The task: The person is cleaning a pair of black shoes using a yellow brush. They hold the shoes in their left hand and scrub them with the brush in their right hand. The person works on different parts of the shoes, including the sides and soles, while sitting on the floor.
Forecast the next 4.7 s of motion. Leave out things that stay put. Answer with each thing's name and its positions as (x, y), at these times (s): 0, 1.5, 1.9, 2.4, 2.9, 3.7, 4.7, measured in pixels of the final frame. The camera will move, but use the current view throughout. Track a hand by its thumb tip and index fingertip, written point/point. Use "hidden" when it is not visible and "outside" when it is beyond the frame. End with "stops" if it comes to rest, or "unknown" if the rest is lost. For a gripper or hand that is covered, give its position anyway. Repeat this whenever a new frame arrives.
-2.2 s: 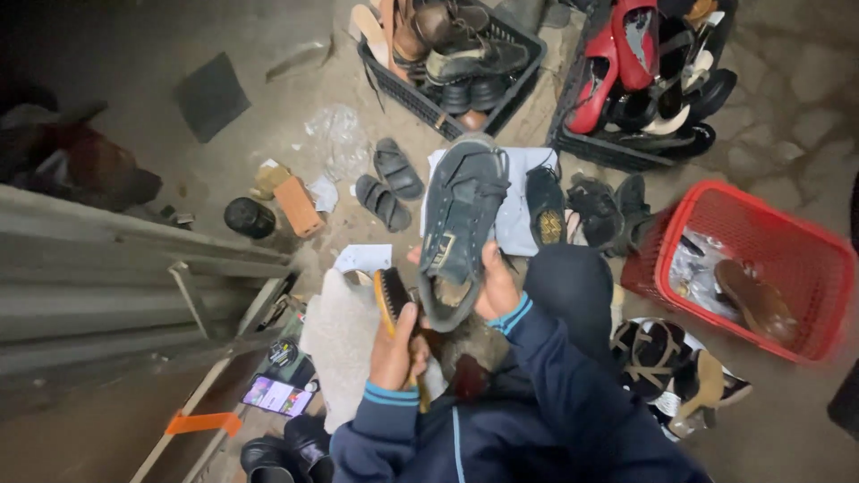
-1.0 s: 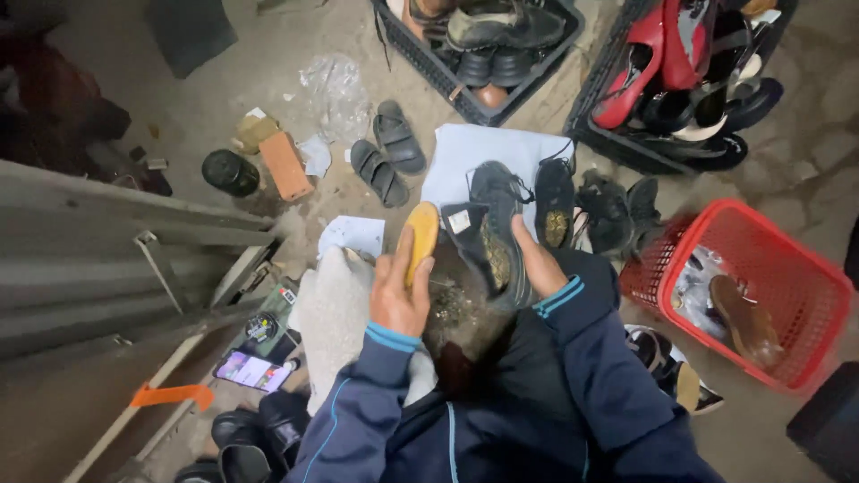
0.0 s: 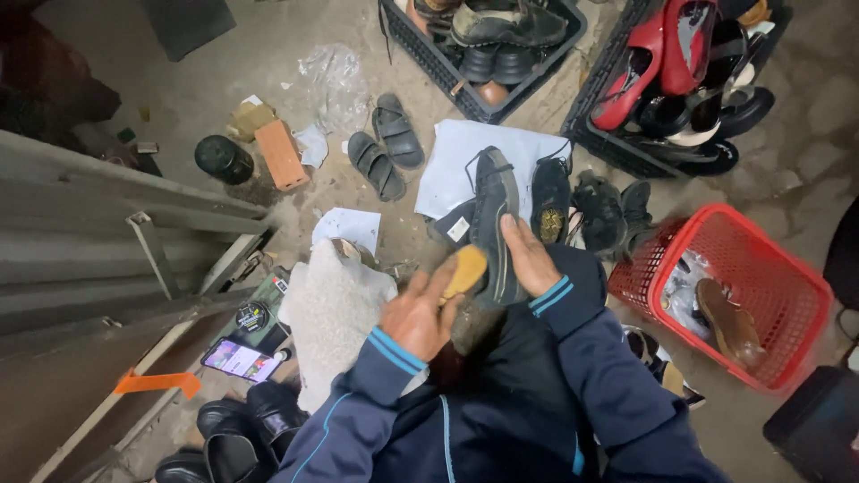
black sneaker: (493, 225) (538, 174) (449, 166) (391, 237) (421, 254) (512, 217) (518, 301)
yellow shoe brush: (462, 274) (411, 246) (320, 268) (313, 305) (321, 326) (397, 227) (445, 258)
left hand: (461, 298)/(455, 257) (422, 260)/(402, 243) (326, 291)/(300, 267) (324, 325)/(288, 309) (334, 345)/(297, 328) (404, 250)/(376, 212) (461, 292)/(451, 268)
right hand: (499, 210)/(513, 216) (526, 185)/(567, 161) (440, 213)/(476, 164) (406, 250)/(421, 220) (435, 275)/(441, 232) (512, 236)/(533, 205) (541, 281)/(496, 297)

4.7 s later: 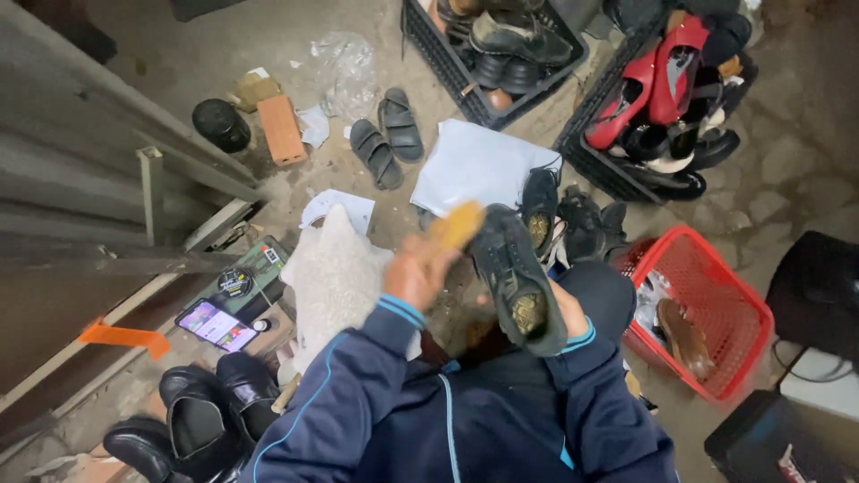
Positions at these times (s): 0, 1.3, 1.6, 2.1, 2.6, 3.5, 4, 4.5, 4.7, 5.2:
black sneaker: (517, 279) (479, 290) (474, 278) (502, 232) (480, 253) (472, 275) (485, 249) (497, 238) (535, 215) (526, 228)
yellow shoe brush: (455, 231) (442, 213) (469, 231) (481, 246) (440, 241) (399, 189) (452, 302) (457, 259) (431, 264) (445, 244)
left hand: (467, 264)/(460, 240) (441, 237)/(436, 213) (463, 259)/(461, 228) (476, 280)/(475, 248) (465, 284)/(422, 212) (416, 220)/(370, 178) (451, 318)/(464, 274) (457, 290)/(465, 277) (410, 305)/(423, 271) (426, 293)/(431, 267)
right hand: (540, 262)/(496, 273) (491, 271)/(491, 247) (490, 260)/(489, 235) (516, 243)/(525, 223) (499, 243)/(472, 250) (486, 258)/(469, 275) (505, 263)/(516, 248) (519, 247)/(529, 218) (550, 225)/(566, 203) (551, 221)/(556, 218)

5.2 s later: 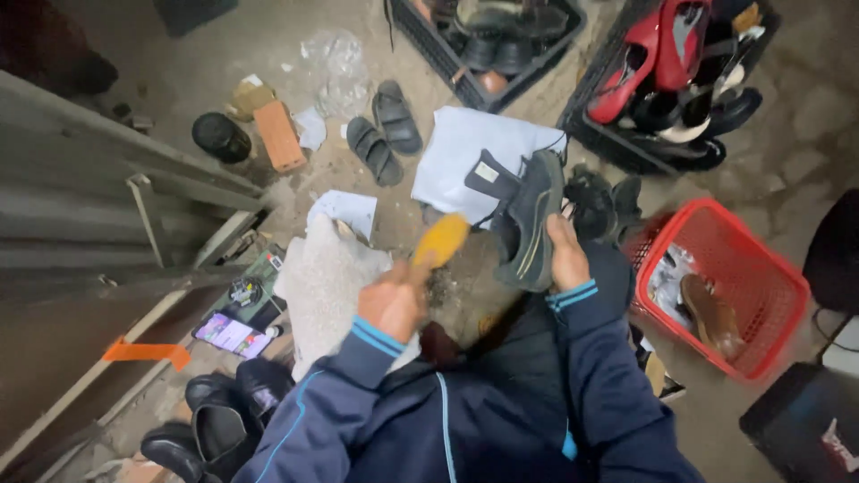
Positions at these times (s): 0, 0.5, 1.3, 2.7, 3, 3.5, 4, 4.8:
black sneaker: (526, 219) (532, 220) (534, 202) (476, 216) (548, 196) (504, 231) (535, 210) (522, 219)
yellow shoe brush: (439, 244) (420, 235) (445, 262) (425, 290) (476, 237) (490, 298) (501, 288) (520, 275)
left hand: (423, 296)/(427, 269) (403, 281)/(409, 252) (420, 302)/(424, 296) (408, 305)/(404, 306) (448, 278)/(455, 261) (482, 315)/(480, 305) (468, 332)/(480, 295) (485, 306)/(499, 279)
right hand: (550, 211)/(558, 206) (557, 214)/(562, 214) (554, 210)/(559, 198) (503, 245)/(494, 211) (583, 208)/(576, 187) (530, 234)/(526, 209) (560, 215)/(530, 195) (519, 229)/(488, 237)

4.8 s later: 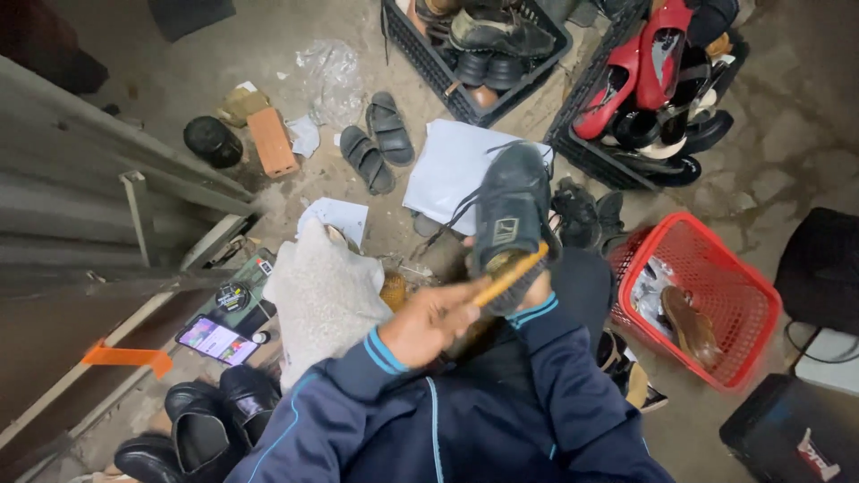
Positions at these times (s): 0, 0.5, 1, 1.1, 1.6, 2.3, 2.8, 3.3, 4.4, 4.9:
black sneaker: (513, 221) (531, 192) (474, 216) (508, 211) (488, 268) (493, 275) (515, 235) (385, 240) (401, 264) (416, 281)
yellow shoe brush: (510, 278) (491, 283) (425, 292) (423, 282) (469, 246) (393, 209) (394, 241) (312, 297) (366, 295) (361, 274)
left hand: (475, 307)/(490, 282) (460, 310)/(473, 286) (406, 319)/(409, 320) (396, 323)/(396, 326) (460, 280)/(439, 244) (406, 258)/(408, 252) (403, 274)/(401, 284) (306, 338)/(283, 294) (356, 323)/(359, 302) (345, 302)/(345, 282)
right hand: (510, 231)/(480, 238) (566, 202)/(526, 196) (486, 216)/(489, 190) (523, 198)/(530, 194) (494, 241)/(488, 267) (607, 265)/(516, 276) (510, 260)/(512, 230) (392, 217)/(367, 206) (372, 224)/(397, 218) (382, 238)/(405, 229)

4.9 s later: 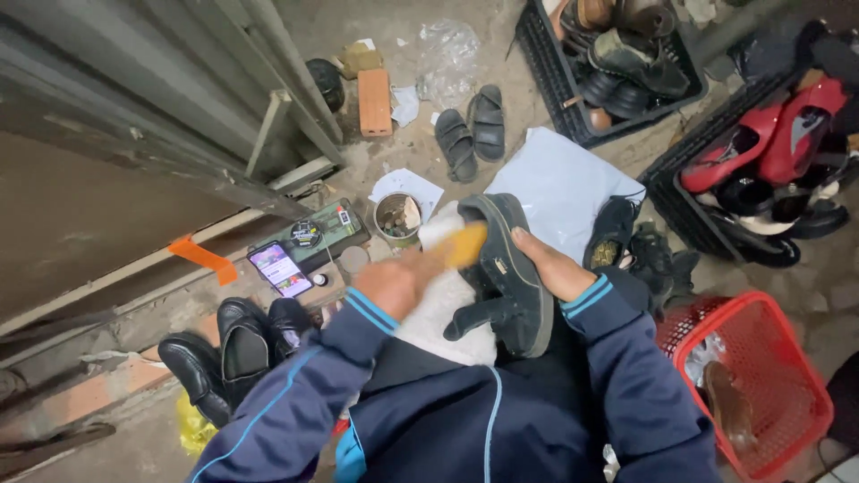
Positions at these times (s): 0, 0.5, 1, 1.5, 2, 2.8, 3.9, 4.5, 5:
black sneaker: (510, 272) (498, 254) (494, 256) (488, 259) (483, 257) (489, 241) (491, 249) (483, 248) (483, 248)
yellow shoe brush: (456, 250) (464, 222) (473, 207) (472, 208) (474, 230) (485, 267) (491, 260) (490, 300) (472, 286)
left hand: (435, 271)/(437, 253) (441, 257)/(443, 235) (455, 244)/(452, 235) (463, 237)/(458, 220) (464, 260)/(461, 228) (469, 291)/(469, 277) (480, 283)/(483, 255) (485, 322)/(489, 292) (464, 309)/(462, 284)
right hand: (500, 221)/(507, 220) (513, 212)/(514, 212) (509, 210)/(511, 196) (507, 213)/(508, 195) (502, 220)/(497, 199) (512, 205)/(510, 204) (510, 204)/(503, 198) (505, 206)/(495, 202) (504, 207)/(497, 202)

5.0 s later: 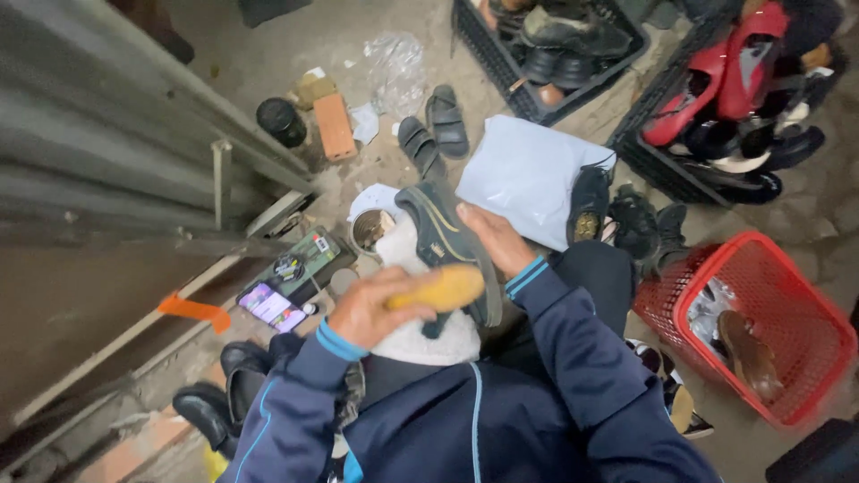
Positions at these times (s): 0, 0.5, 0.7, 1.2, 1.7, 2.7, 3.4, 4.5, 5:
black sneaker: (451, 250) (446, 248) (450, 260) (453, 263) (454, 270) (445, 248) (442, 259) (466, 214) (445, 249)
yellow shoe brush: (438, 290) (452, 285) (432, 263) (398, 224) (379, 225) (405, 259) (397, 256) (445, 265) (399, 253)
left hand: (434, 314)/(429, 290) (449, 312)/(448, 274) (429, 286)/(425, 263) (401, 244)/(389, 222) (383, 244)/(370, 216) (407, 279)/(395, 246) (400, 274)/(391, 247) (443, 302)/(421, 251) (399, 279)/(382, 244)
right hand: (460, 206)/(458, 202) (454, 203)/(445, 199) (459, 206)/(450, 201) (443, 230)/(445, 205) (445, 257)/(441, 227) (437, 273)/(440, 207) (434, 277)/(433, 228) (450, 251)/(481, 184) (438, 268)/(451, 214)

